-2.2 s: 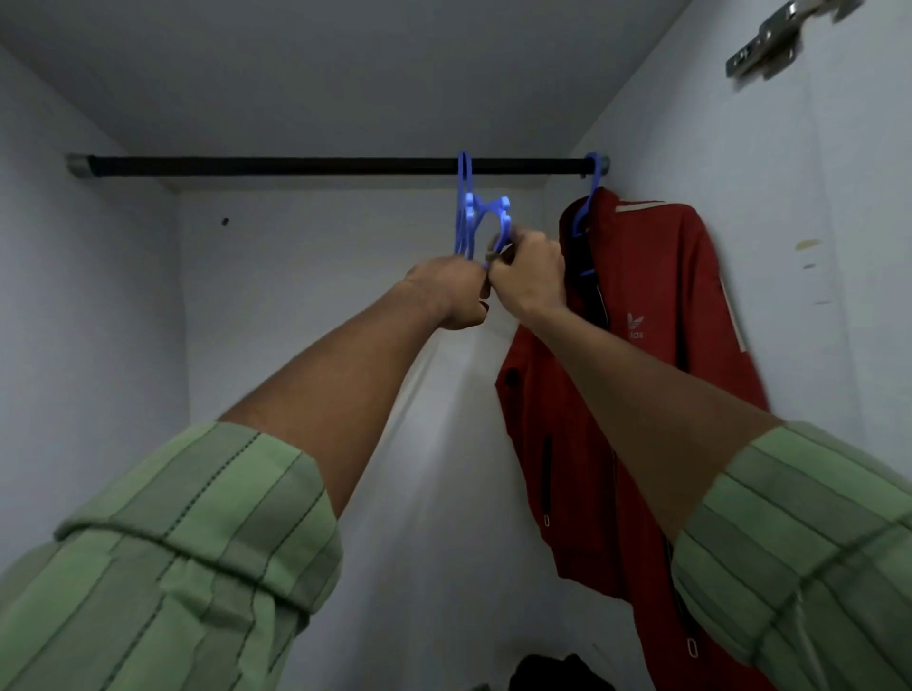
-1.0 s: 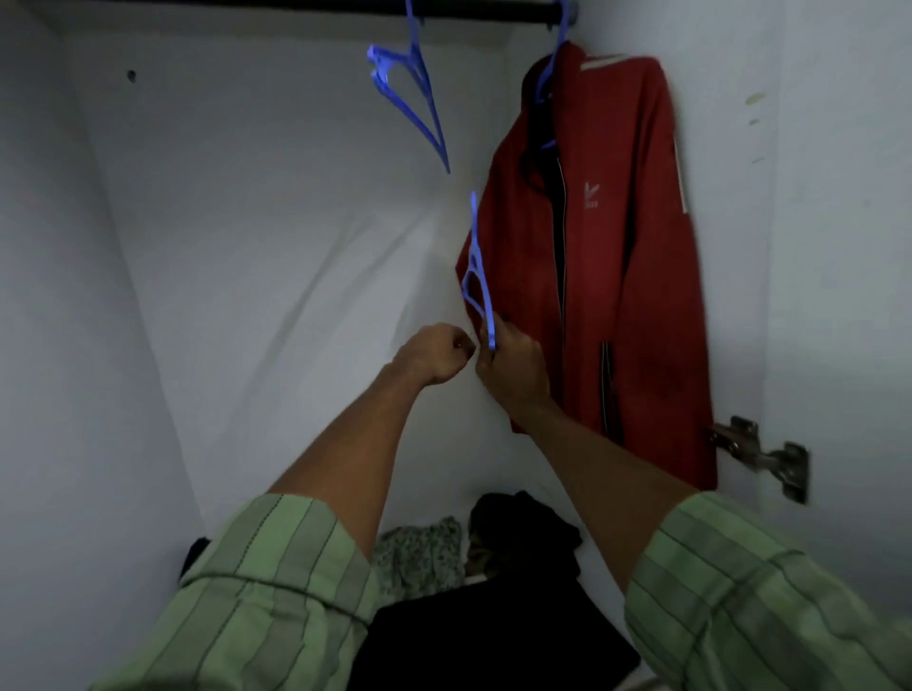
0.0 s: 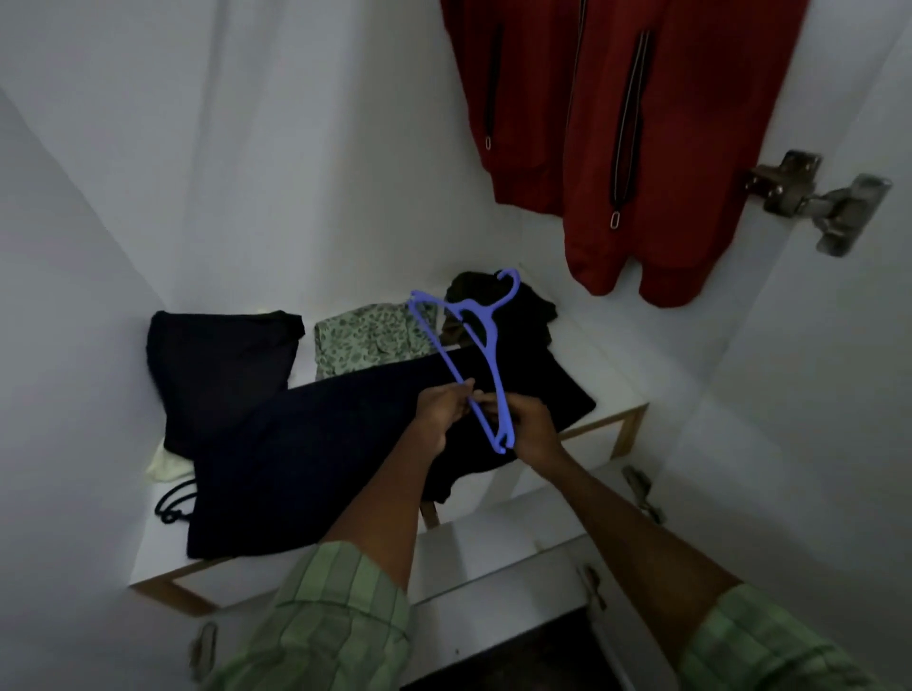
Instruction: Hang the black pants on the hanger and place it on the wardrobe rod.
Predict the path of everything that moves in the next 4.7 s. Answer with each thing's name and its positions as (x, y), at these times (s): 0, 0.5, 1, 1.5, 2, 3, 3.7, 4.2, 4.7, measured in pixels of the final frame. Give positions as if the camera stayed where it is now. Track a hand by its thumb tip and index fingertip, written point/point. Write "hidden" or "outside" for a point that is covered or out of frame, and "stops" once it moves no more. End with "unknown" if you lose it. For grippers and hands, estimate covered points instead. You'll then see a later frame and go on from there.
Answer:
blue plastic hanger: (475, 339) (562, 370) (558, 359) (552, 367) (466, 390) (455, 386) (434, 413) (433, 422) (430, 427)
black pants: (349, 449) (349, 449) (366, 442) (364, 438) (324, 458) (340, 447) (318, 463) (313, 464) (284, 471)
left hand: (475, 389)/(476, 394) (535, 407)/(516, 422) (578, 399)/(555, 377) (536, 382)/(528, 400) (378, 424)/(404, 409) (306, 385)/(313, 371) (236, 495)/(270, 443) (269, 485)/(243, 417) (353, 471)/(363, 429)
right hand: (483, 414)/(478, 406) (575, 361)/(569, 375) (574, 364)/(574, 376) (563, 369)/(555, 384) (479, 393)/(466, 396) (475, 393)/(468, 387) (457, 414)/(459, 406) (456, 438)/(463, 418) (432, 473)/(466, 429)

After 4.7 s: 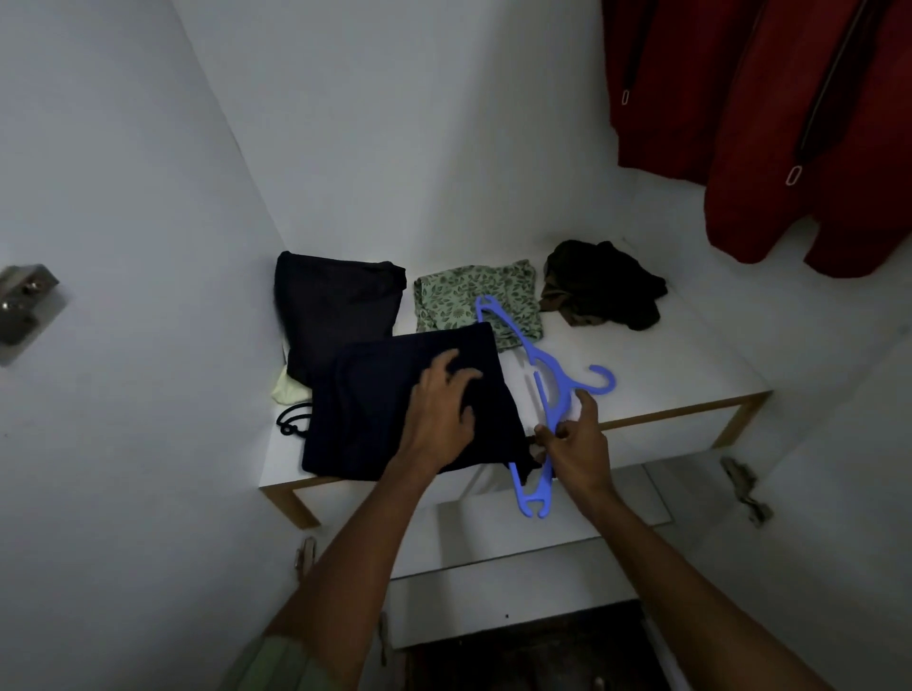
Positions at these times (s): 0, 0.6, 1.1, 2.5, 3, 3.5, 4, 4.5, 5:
blue plastic hanger: (537, 385) (534, 371) (538, 377) (519, 137) outside outside outside outside outside
black pants: (399, 406) (404, 401) (399, 401) (496, 313) (576, 146) (738, 11) outside outside outside
left hand: (461, 415)/(474, 377) (490, 363)/(478, 329) (495, 349)/(475, 327) (489, 237)/(483, 180) outside outside outside outside outside
right hand: (537, 429)/(574, 391) (510, 467)/(517, 452) (525, 477)/(521, 473) (541, 174)/(556, 191) outside outside outside outside outside

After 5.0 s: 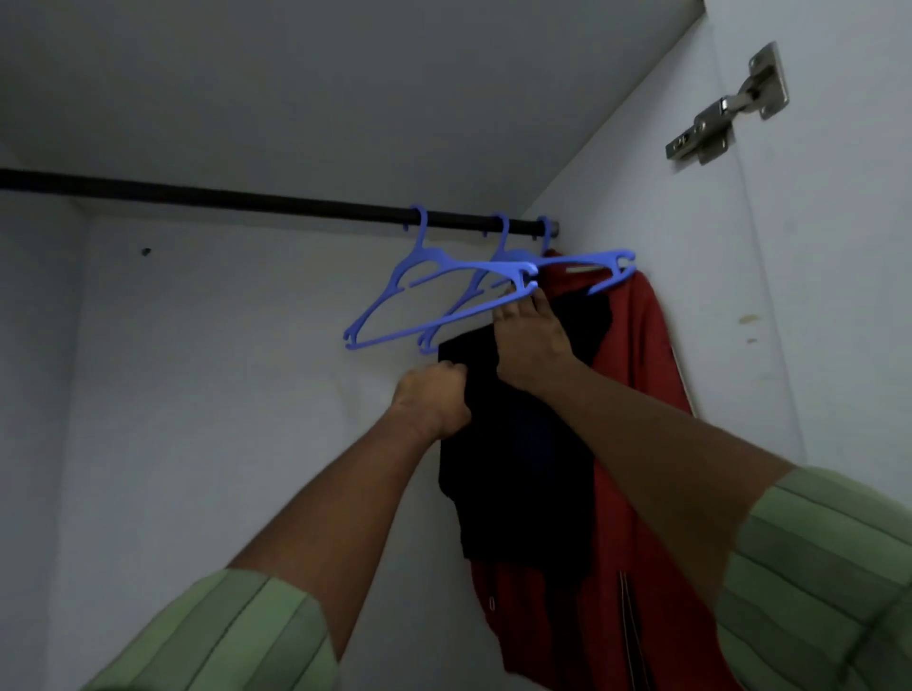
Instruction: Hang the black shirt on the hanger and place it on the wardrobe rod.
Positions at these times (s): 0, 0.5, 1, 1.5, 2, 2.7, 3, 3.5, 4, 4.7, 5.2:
black pants: (520, 449) (532, 539) stops
left hand: (461, 402)/(456, 381) (369, 577)/(383, 564) outside outside outside outside outside outside outside outside outside
right hand: (503, 358)/(507, 302) (426, 592)/(424, 551) outside outside outside outside outside outside outside outside outside

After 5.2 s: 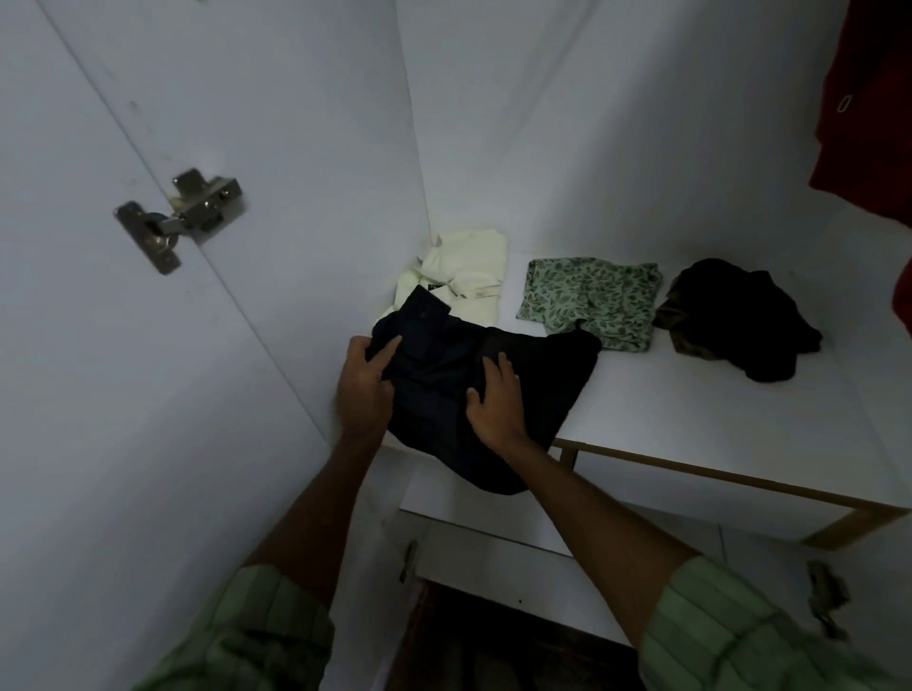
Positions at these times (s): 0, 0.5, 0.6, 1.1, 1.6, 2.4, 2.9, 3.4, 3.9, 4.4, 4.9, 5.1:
black shirt: (463, 392) (454, 399) (462, 397) (509, 407) (520, 405) (551, 410) (543, 405) (580, 417) (625, 403) (650, 421) (619, 406) (589, 421)
left hand: (375, 378)/(392, 342) (501, 391)/(472, 380) (506, 387)/(484, 394) (623, 370)/(647, 390) (641, 429)/(596, 400) (709, 460)/(715, 423) (632, 428)/(650, 412) (498, 351)/(482, 338) (661, 257)/(667, 209) (708, 361)/(742, 352) (694, 323)/(689, 316) (693, 377)/(677, 369)
right hand: (470, 395)/(484, 367) (519, 356)/(514, 351) (547, 349)/(537, 348) (688, 348)/(627, 358) (699, 414)/(711, 400) (831, 495)/(867, 514) (672, 439)/(720, 391) (700, 398)/(699, 409) (767, 387)/(766, 367) (748, 384)/(740, 368) (741, 369)/(739, 387) (710, 414)/(721, 402)

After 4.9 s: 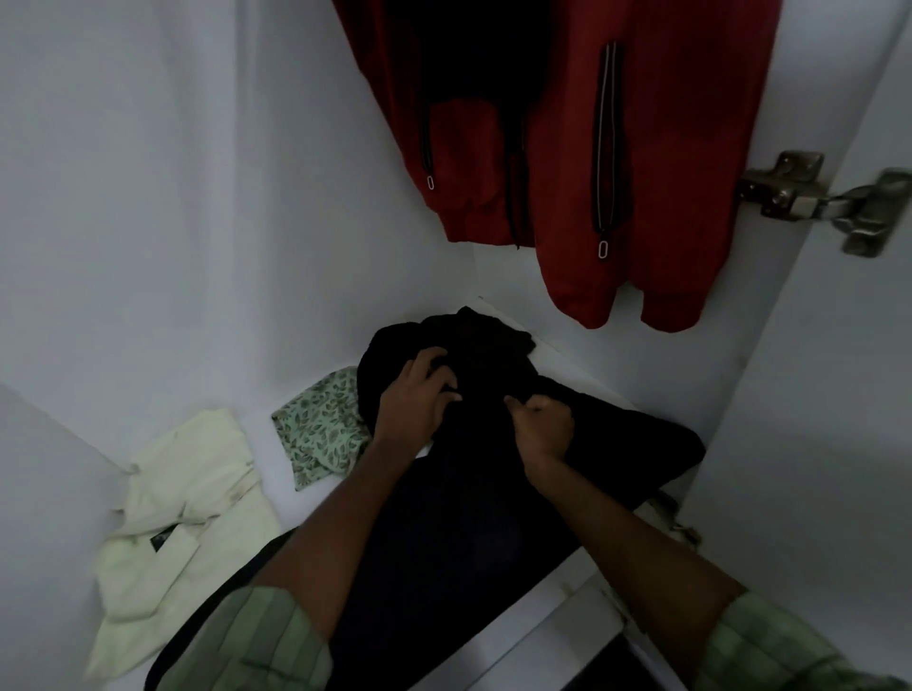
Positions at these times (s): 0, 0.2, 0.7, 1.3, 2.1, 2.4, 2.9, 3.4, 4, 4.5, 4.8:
black shirt: (456, 513) (443, 550) (464, 556) (452, 609) outside outside outside outside (378, 546) (372, 401) (395, 423)
left hand: (456, 391)/(448, 387) (489, 441)/(473, 440) (504, 443)/(489, 449) (441, 474)/(459, 490) outside outside outside outside (106, 525)/(107, 488) (190, 356)/(143, 301) (243, 395)/(215, 380)
right hand: (511, 403)/(522, 421) (520, 455)/(520, 441) (538, 493)/(547, 459) (563, 532)/(549, 513) (784, 615)/(716, 617) (801, 605)/(723, 592) (694, 517)/(646, 519) (546, 419)/(509, 369) (465, 302)/(434, 254) (409, 236)/(390, 189) (415, 299)/(407, 250)

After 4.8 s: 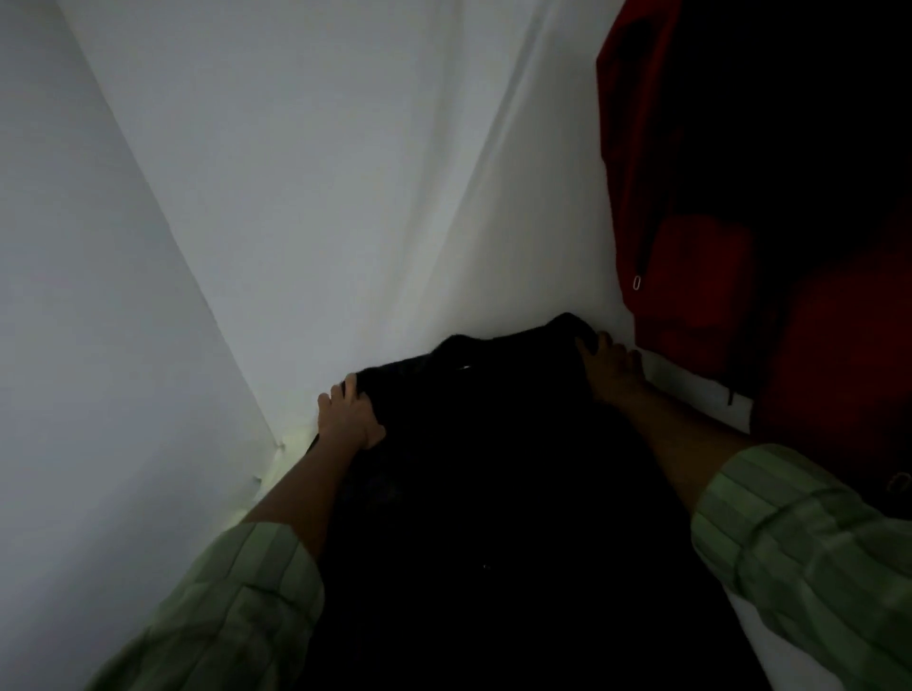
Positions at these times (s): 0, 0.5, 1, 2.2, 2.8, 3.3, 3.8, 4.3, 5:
blue plastic hanger: hidden hidden hidden hidden hidden hidden hidden outside (511, 549)
black shirt: (506, 520) (492, 584) stops
left hand: (380, 426)/(364, 401) (424, 544)/(421, 520) (414, 685)/(418, 642) (446, 434)/(450, 419) outside outside outside (468, 173)/(478, 174) (451, 669)/(451, 662)
right hand: (573, 389)/(582, 335) (554, 499)/(544, 488) (534, 652)/(541, 646) (511, 444)/(522, 399) outside unknown

